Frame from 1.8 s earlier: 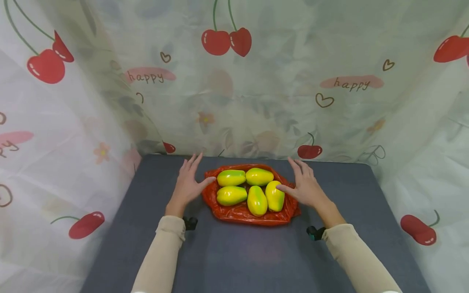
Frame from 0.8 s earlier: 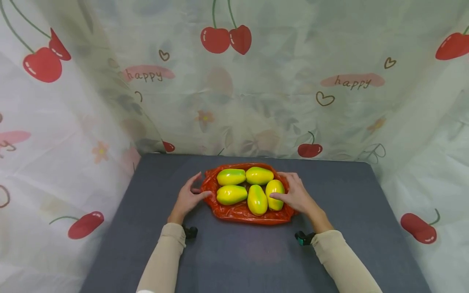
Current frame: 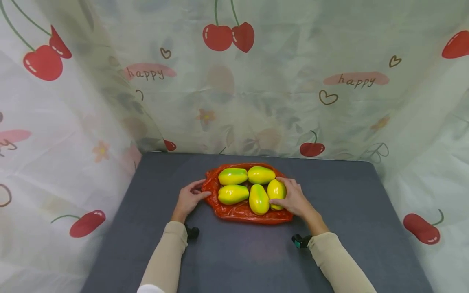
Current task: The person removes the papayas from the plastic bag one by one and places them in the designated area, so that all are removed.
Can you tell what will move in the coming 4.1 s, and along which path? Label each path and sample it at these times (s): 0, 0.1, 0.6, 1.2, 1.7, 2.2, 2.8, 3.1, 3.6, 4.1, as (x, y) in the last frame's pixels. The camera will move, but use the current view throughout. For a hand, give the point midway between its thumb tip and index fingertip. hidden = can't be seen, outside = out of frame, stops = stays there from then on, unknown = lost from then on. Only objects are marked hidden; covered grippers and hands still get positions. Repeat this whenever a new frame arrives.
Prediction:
yellow-green papaya: (276, 194) (276, 193) (277, 190) (277, 187) (288, 180) (308, 175) (320, 178) stops
right hand: (271, 188) (270, 188) (273, 184) (276, 179) (286, 172) (306, 166) (317, 170) (318, 170) (317, 171) (319, 166)

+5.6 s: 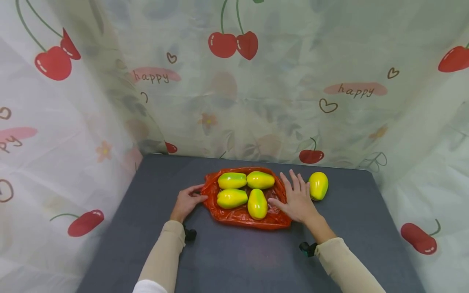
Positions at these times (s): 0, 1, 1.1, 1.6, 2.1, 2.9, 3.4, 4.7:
yellow-green papaya: (257, 204) (257, 204) (257, 204) (257, 203) (260, 201) (268, 193) (277, 187) (322, 177)
right hand: (274, 185) (252, 199) (252, 200) (253, 201) (256, 199) (264, 190) (273, 185) (318, 175)

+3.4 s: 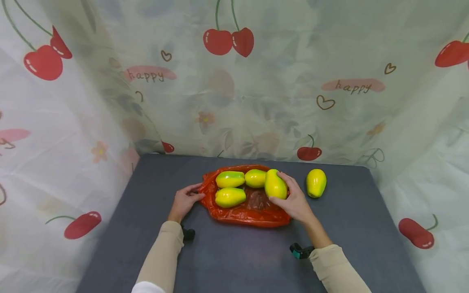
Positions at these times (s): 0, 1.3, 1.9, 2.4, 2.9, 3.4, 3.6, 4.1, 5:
yellow-green papaya: (276, 186) (320, 174) (337, 178) (337, 186) (335, 189) stops
right hand: (272, 183) (316, 172) (333, 175) (334, 183) (333, 186) (330, 184) (331, 183) (331, 174) (300, 174)

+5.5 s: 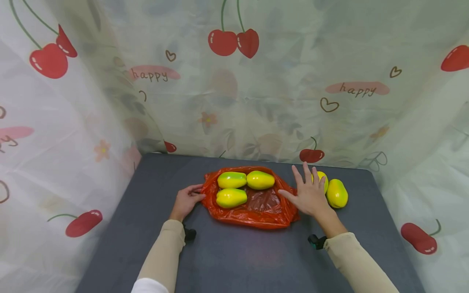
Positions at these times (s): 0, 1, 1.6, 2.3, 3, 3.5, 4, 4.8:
yellow-green papaya: (260, 180) (260, 180) (259, 179) (258, 178) (258, 179) (258, 178) (261, 177) (288, 180)
right hand: (285, 177) (262, 180) (255, 174) (252, 176) (254, 177) (255, 176) (258, 173) (284, 176)

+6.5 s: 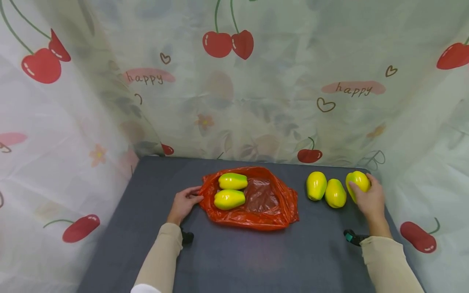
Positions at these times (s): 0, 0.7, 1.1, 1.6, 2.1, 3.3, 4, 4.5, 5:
yellow-green papaya: (358, 185) (357, 192) (356, 195) stops
right hand: (356, 176) (357, 182) (356, 185) (355, 186) (357, 184) (319, 175) (295, 178) (271, 180) (254, 181)

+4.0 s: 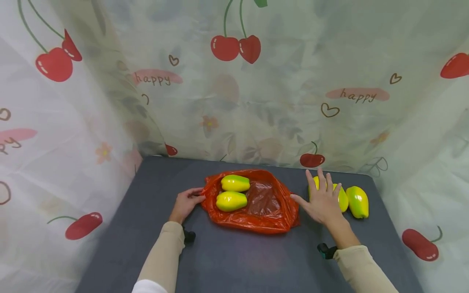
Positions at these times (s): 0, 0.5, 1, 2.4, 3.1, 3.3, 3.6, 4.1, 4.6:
right hand: (297, 181) (274, 183) (257, 183) (228, 191) (224, 197) (225, 199) (226, 199) (227, 198) (231, 198)

